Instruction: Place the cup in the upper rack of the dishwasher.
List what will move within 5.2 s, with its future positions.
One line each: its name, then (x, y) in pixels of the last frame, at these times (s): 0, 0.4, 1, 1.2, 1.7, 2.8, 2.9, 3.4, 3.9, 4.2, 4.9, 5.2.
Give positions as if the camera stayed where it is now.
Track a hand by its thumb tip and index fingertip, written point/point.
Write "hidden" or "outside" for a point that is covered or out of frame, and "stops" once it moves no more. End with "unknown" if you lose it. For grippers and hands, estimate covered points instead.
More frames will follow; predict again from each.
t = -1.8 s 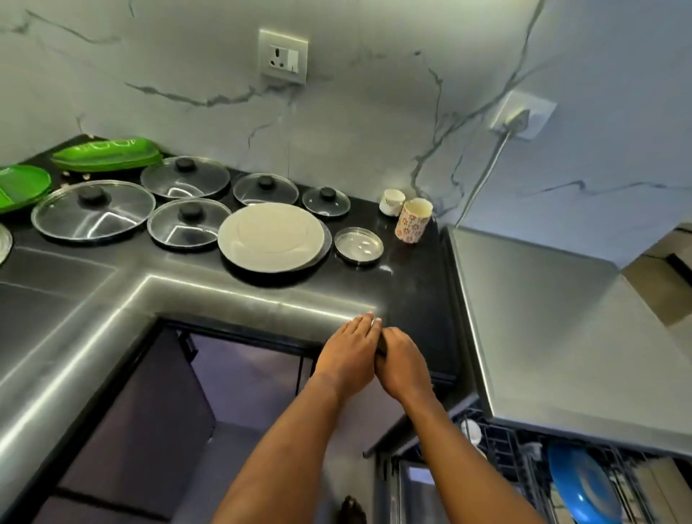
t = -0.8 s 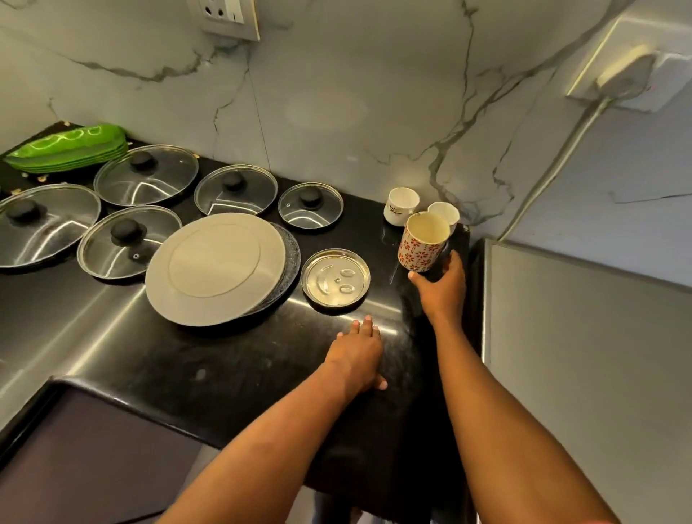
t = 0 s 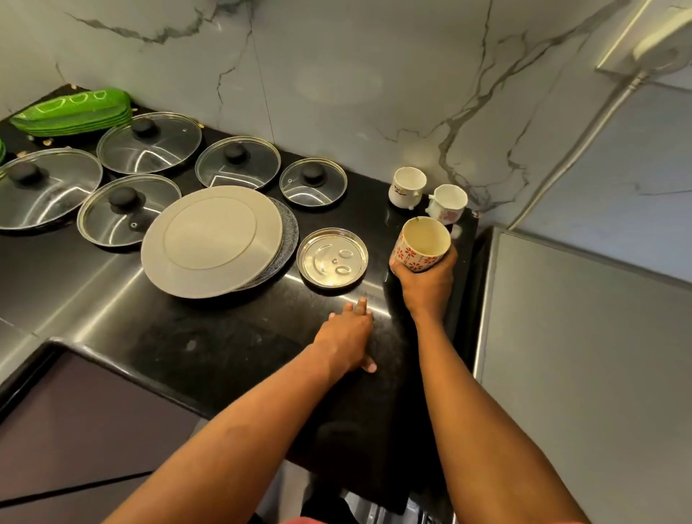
red floral mug: (421, 244) (405, 334) outside outside outside outside outside outside outside outside outside outside
left hand: (370, 368)/(368, 302) (350, 385)/(342, 333) outside/(353, 511) outside outside outside outside outside outside outside outside outside
right hand: (391, 259)/(442, 240) (369, 347)/(432, 324) outside outside outside outside outside outside outside outside outside outside

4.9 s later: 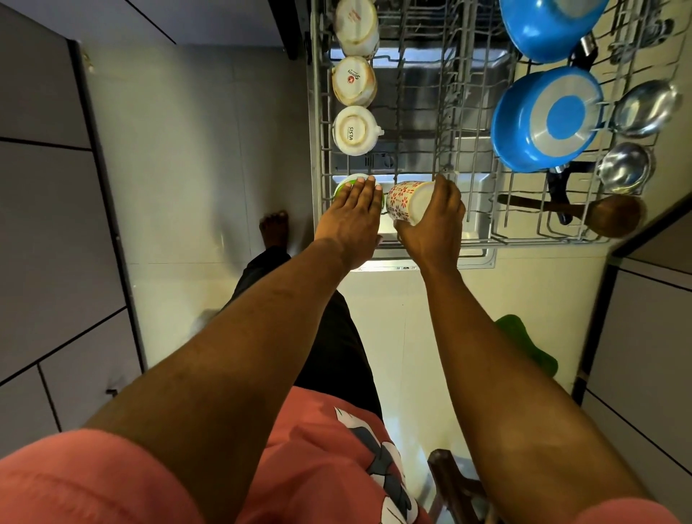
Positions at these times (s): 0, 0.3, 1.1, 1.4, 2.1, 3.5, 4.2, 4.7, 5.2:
red floral mug: (411, 202) (410, 203) (424, 207) stops
left hand: (382, 230)/(378, 182) (383, 231)/(378, 183) (331, 203)/(319, 136) (243, 130)/(212, 45) unknown
right hand: (397, 218)/(440, 176) (391, 210)/(449, 181) (359, 195)/(410, 156) (257, 126)/(300, 50) unknown

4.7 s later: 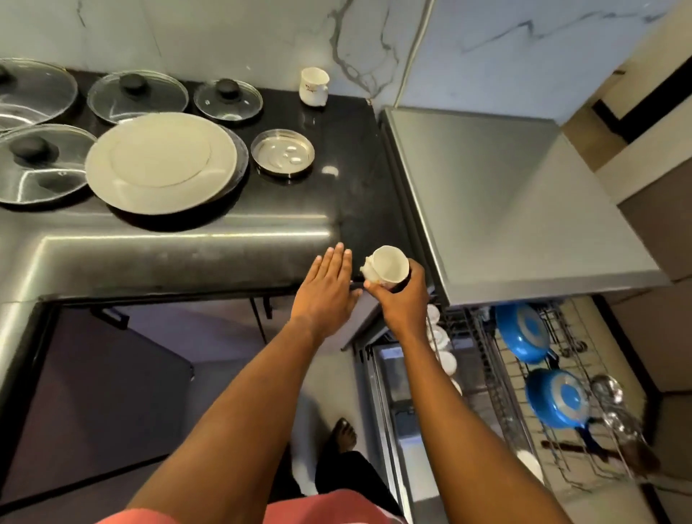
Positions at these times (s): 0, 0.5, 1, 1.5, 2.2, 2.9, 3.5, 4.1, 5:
small white teacup with pink print: (386, 268) (498, 394) (574, 466) (530, 436) (500, 430) stops
left hand: (360, 284)/(345, 246) (445, 390)/(434, 349) (480, 475)/(464, 436) (481, 462)/(456, 433) (480, 458)/(454, 431) (488, 487)/(463, 452) (417, 489)/(392, 446) (295, 342)/(269, 299) (312, 235)/(284, 184)
right hand: (364, 285)/(398, 260) (461, 401)/(488, 374) (555, 476)/(568, 445) (521, 447)/(525, 419) (490, 434)/(498, 413) (500, 473)/(506, 437) (431, 476)/(440, 427) (301, 322)/(318, 272) (315, 105)/(340, 88)

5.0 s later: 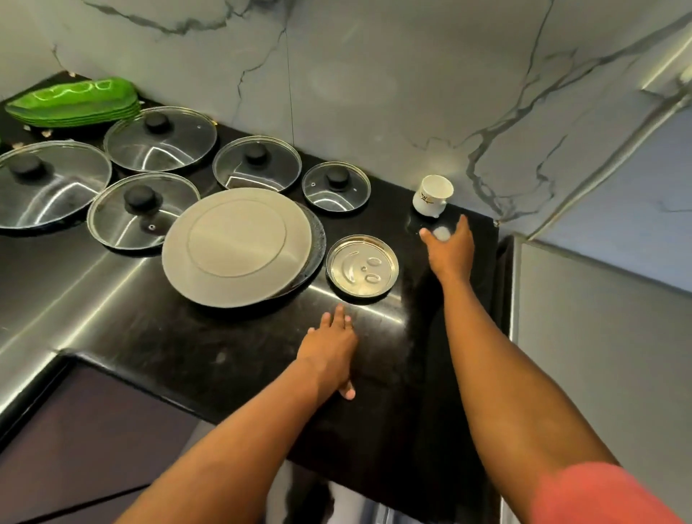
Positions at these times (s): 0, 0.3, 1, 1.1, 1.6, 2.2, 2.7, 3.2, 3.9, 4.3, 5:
small white teacup with dark print: (432, 196) (432, 195) (421, 256) (413, 290) (376, 513) outside outside outside outside outside outside
left hand: (346, 393)/(346, 309) (343, 394)/(345, 310) (346, 398)/(345, 310) (347, 397)/(347, 313) outside/(314, 456) outside outside outside outside outside outside
right hand: (422, 230)/(463, 216) (413, 212)/(447, 198) (400, 267)/(437, 252) (392, 302)/(431, 283) outside/(404, 497) outside outside outside outside outside outside

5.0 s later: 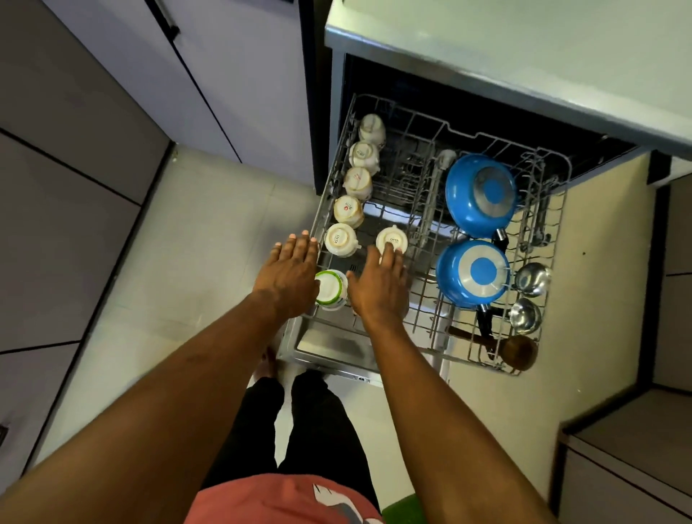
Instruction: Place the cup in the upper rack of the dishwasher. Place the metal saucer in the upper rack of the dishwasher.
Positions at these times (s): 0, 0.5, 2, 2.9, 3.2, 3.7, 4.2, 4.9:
smiley-face metal saucer: outside outside outside outside outside outside outside (340, 174)
left hand: (319, 274)/(312, 233) (242, 229)/(232, 178) outside outside outside outside (117, 3)/outside (264, 195)/(268, 144)
right hand: (350, 270)/(373, 246) (275, 218)/(303, 177) outside outside outside outside outside (346, 209)/(346, 205)

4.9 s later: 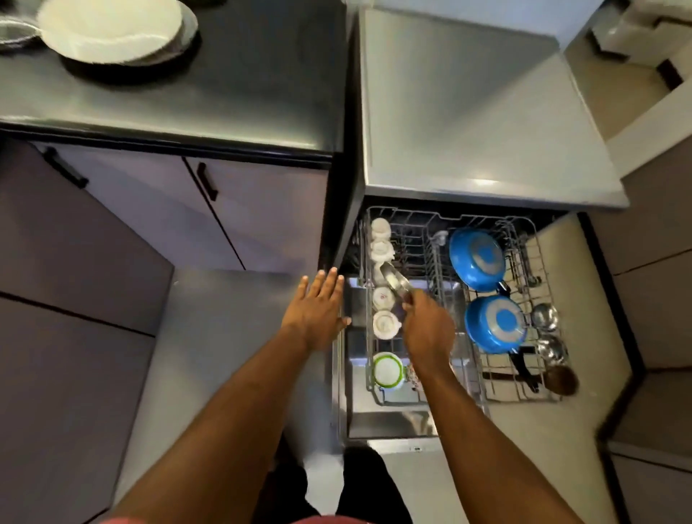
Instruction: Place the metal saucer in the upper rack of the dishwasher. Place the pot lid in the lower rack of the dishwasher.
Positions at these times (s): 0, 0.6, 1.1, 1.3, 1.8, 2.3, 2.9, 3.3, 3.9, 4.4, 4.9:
smiley-face metal saucer: (396, 280) (422, 271) (421, 276) (431, 278) stops
left hand: (349, 313)/(339, 272) (394, 299)/(375, 271) (397, 302)/(374, 271) (398, 304)/(378, 275) (440, 414)/(420, 376) (478, 460)/(453, 421) (453, 419)/(443, 402) (442, 383)/(440, 373) (443, 375)/(439, 367) (437, 354)/(439, 338) (436, 317)/(436, 296)
right hand: (412, 307)/(410, 303) (442, 272)/(440, 273) (445, 267)/(446, 269) (448, 278)/(447, 280) (475, 376)/(479, 361) (518, 439)/(520, 410) (494, 407)/(509, 390) (490, 378)/(511, 366) (478, 380)/(491, 362) (462, 350)/(490, 338) (450, 317)/(485, 295)

